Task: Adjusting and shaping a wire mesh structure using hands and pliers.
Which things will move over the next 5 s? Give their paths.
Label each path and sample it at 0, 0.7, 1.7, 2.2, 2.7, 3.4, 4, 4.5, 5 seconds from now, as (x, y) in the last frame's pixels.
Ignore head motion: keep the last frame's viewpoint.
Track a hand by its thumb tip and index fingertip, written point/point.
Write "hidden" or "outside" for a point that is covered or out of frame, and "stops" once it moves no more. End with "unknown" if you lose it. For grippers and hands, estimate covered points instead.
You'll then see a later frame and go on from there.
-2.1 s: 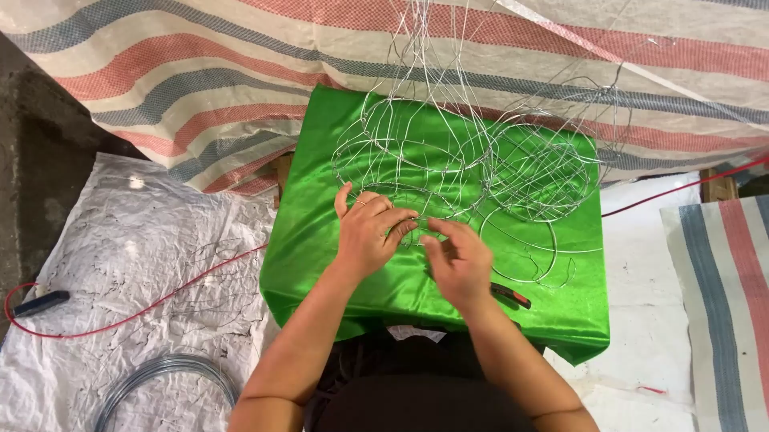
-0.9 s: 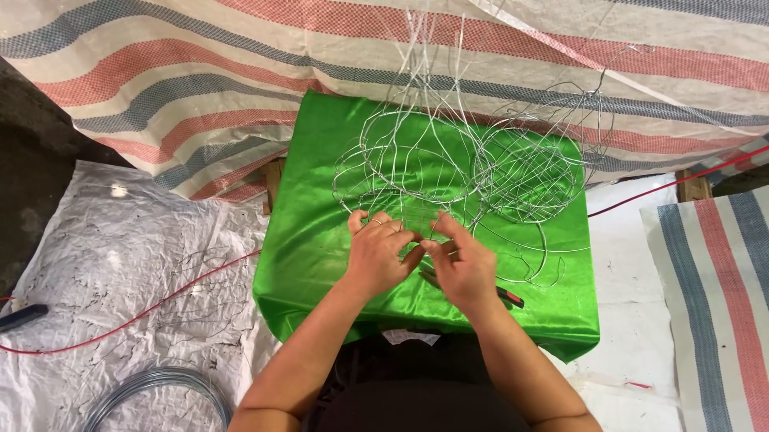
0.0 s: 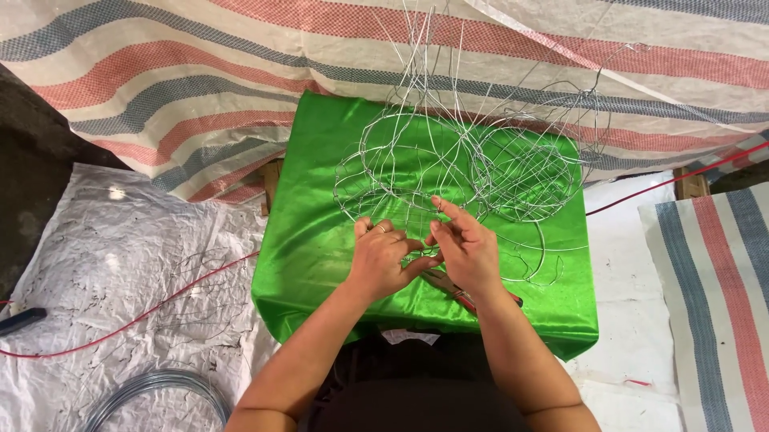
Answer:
silver wire basket frame with long loose ends: (411, 170) (414, 178) (412, 201) (412, 201) (412, 195) (411, 203) (407, 201) (414, 198) (406, 148)
left hand: (440, 261)/(420, 250) (440, 262)/(423, 255) (387, 289)/(389, 274) (408, 242)/(363, 122) (430, 215)/(382, 97) (464, 185)/(450, 146) (458, 172)/(451, 169) (473, 176)/(457, 175) (366, 23)/(386, 52)
right hand: (434, 227)/(431, 201) (442, 222)/(429, 215) (470, 265)/(470, 255) (426, 260)/(496, 165) (428, 229)/(472, 149) (414, 210)/(447, 157) (446, 207)/(444, 175) (443, 206)/(450, 180) (482, 227)/(501, 181)

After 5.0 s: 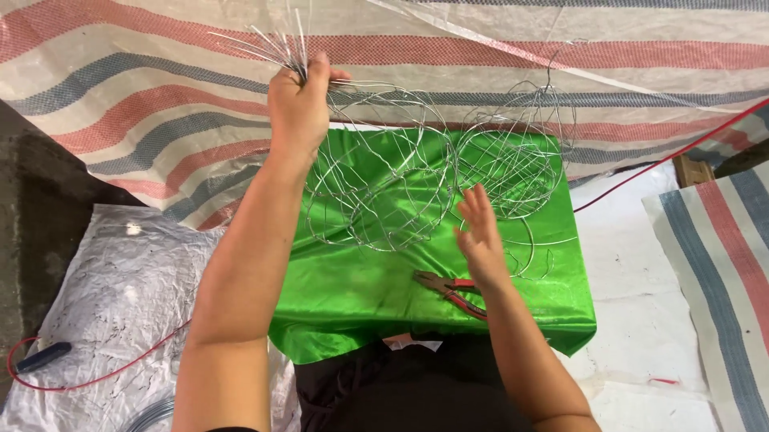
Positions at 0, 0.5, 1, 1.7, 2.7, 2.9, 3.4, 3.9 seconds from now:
silver wire basket frame with long loose ends: (375, 162) (355, 144) (348, 160) (332, 184) (368, 201) (365, 207) (360, 219) (364, 218)
left hand: (320, 56)/(345, 79) (266, 29)/(288, 51) (264, 48)/(283, 64) (269, 77)/(281, 96) (352, 89)/(359, 116) (362, 91)/(368, 126) (371, 109)/(374, 145) (365, 107)/(369, 145)
right hand: (457, 230)/(477, 185) (442, 236)/(448, 203) (395, 242)/(410, 208) (399, 236)/(400, 225) (474, 161)/(468, 158) (453, 175)/(446, 178) (442, 212)/(436, 216) (452, 205)/(443, 198)

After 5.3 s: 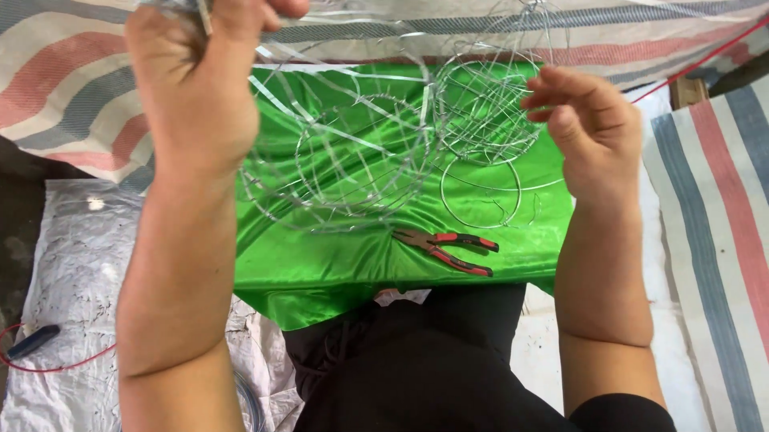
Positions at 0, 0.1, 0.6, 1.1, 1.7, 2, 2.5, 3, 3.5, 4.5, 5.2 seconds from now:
silver wire basket frame with long loose ends: (336, 126) (332, 127) (161, 151) (118, 160) (288, 174) (338, 161) (347, 165) (345, 166) (339, 164) stops
left hand: outside/(278, 30) outside/(265, 16) outside outside (300, 89)/(303, 104) (373, 70)/(361, 84) (412, 151)/(346, 45) (269, 175)/(232, 121) (322, 225)/(321, 212) (327, 221)/(337, 221) (346, 237)/(332, 224)
right hand: (552, 114)/(551, 74) (515, 135)/(514, 109) (290, 151)/(293, 128) (253, 154)/(266, 103) (346, 209)/(330, 86) (343, 180)/(361, 86) (354, 161)/(358, 85) (339, 156)/(352, 100) (336, 154)/(353, 101) (333, 148)/(354, 94) (332, 147)/(352, 94)

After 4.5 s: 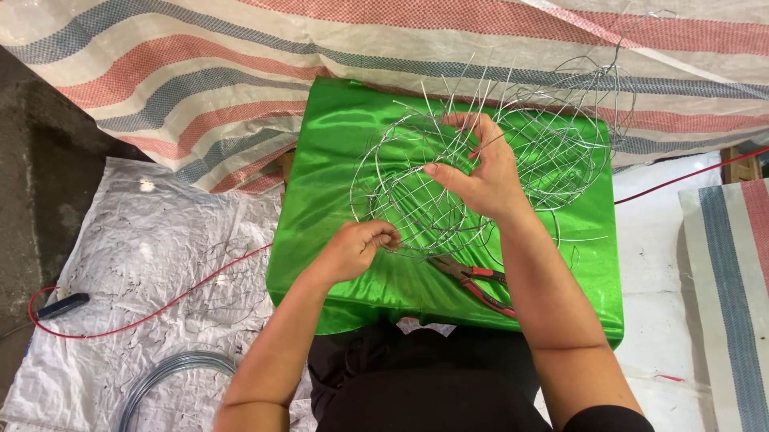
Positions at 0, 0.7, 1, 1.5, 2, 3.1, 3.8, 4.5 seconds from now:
silver wire basket frame with long loose ends: (421, 182) (421, 181) (423, 178) (422, 179) (424, 179) (448, 147) (446, 139) (444, 148)
left hand: (389, 236)/(398, 238) (403, 255)/(392, 240) (398, 246)/(392, 230) (398, 237)/(391, 224) (399, 234)/(392, 225) (421, 209)/(425, 191) (431, 197)/(429, 197) (437, 209)/(441, 216)
right hand: (422, 169)/(449, 123) (421, 168)/(447, 123) (421, 164)/(446, 121) (422, 164)/(448, 126) (422, 165)/(447, 125) (443, 190)/(423, 184) (437, 182)/(445, 180) (438, 204)/(459, 188)

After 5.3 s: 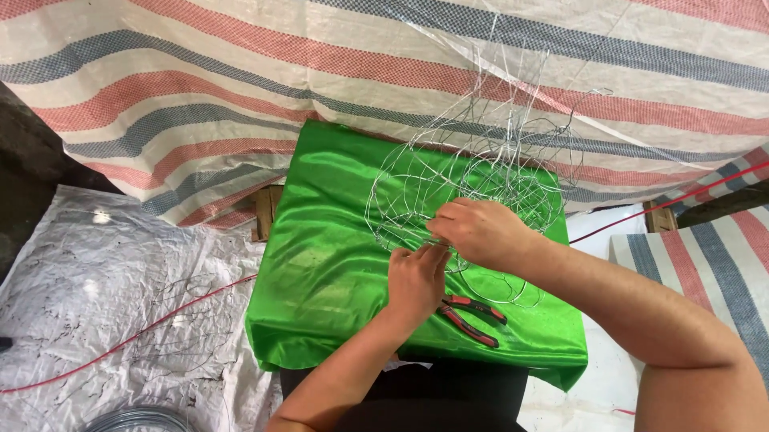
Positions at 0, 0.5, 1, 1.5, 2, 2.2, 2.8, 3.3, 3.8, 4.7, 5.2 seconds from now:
silver wire basket frame with long loose ends: (447, 186) (449, 191) (453, 205) (464, 212) (456, 219) (455, 219) (471, 218) (472, 213) (485, 212) (475, 205) (414, 164)
left hand: (450, 252)/(449, 250) (402, 223)/(399, 207) (424, 219)/(428, 201) (454, 240)/(454, 249) (423, 224)/(431, 229) (428, 230)/(437, 233) (418, 214)/(423, 208) (431, 218)/(432, 218) (430, 201)/(429, 206) (419, 251)/(382, 199) (398, 230)/(334, 211)
right hand: (435, 231)/(443, 231) (427, 257)/(444, 248) (431, 280)/(451, 272) (461, 249)/(466, 247) (458, 252)/(462, 249) (455, 251)/(462, 253) (471, 241)/(474, 242) (475, 239)/(476, 242) (490, 239)/(492, 237) (564, 251)/(550, 227) (459, 253)/(465, 237)

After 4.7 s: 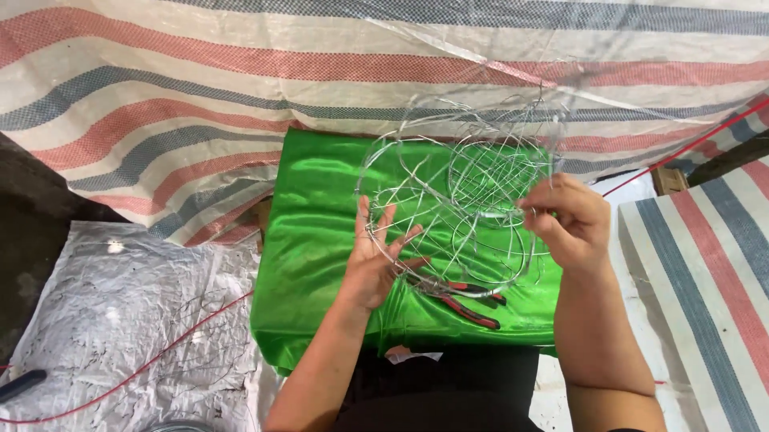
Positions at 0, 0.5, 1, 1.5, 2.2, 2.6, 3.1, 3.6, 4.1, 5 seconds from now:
silver wire basket frame with long loose ends: (447, 192) (387, 160) (380, 167) (385, 174) (368, 196) (371, 194) (373, 193) (379, 189) (379, 184) (377, 194)
left hand: (401, 245)/(362, 199) (379, 226)/(314, 216) (394, 234)/(326, 228) (392, 254)/(338, 234) (361, 192)/(362, 188) (346, 221)/(333, 201) (400, 249)/(384, 239) (413, 215)/(402, 217) (412, 225)/(411, 200) (407, 198)/(390, 209)
right hand: (533, 227)/(520, 205) (434, 242)/(438, 225) (413, 226)/(421, 212) (418, 223)/(431, 221) (395, 258)/(406, 252) (410, 244)/(418, 236) (425, 229)/(434, 211) (401, 259)/(399, 244) (400, 257)/(406, 232) (408, 258)/(398, 254)

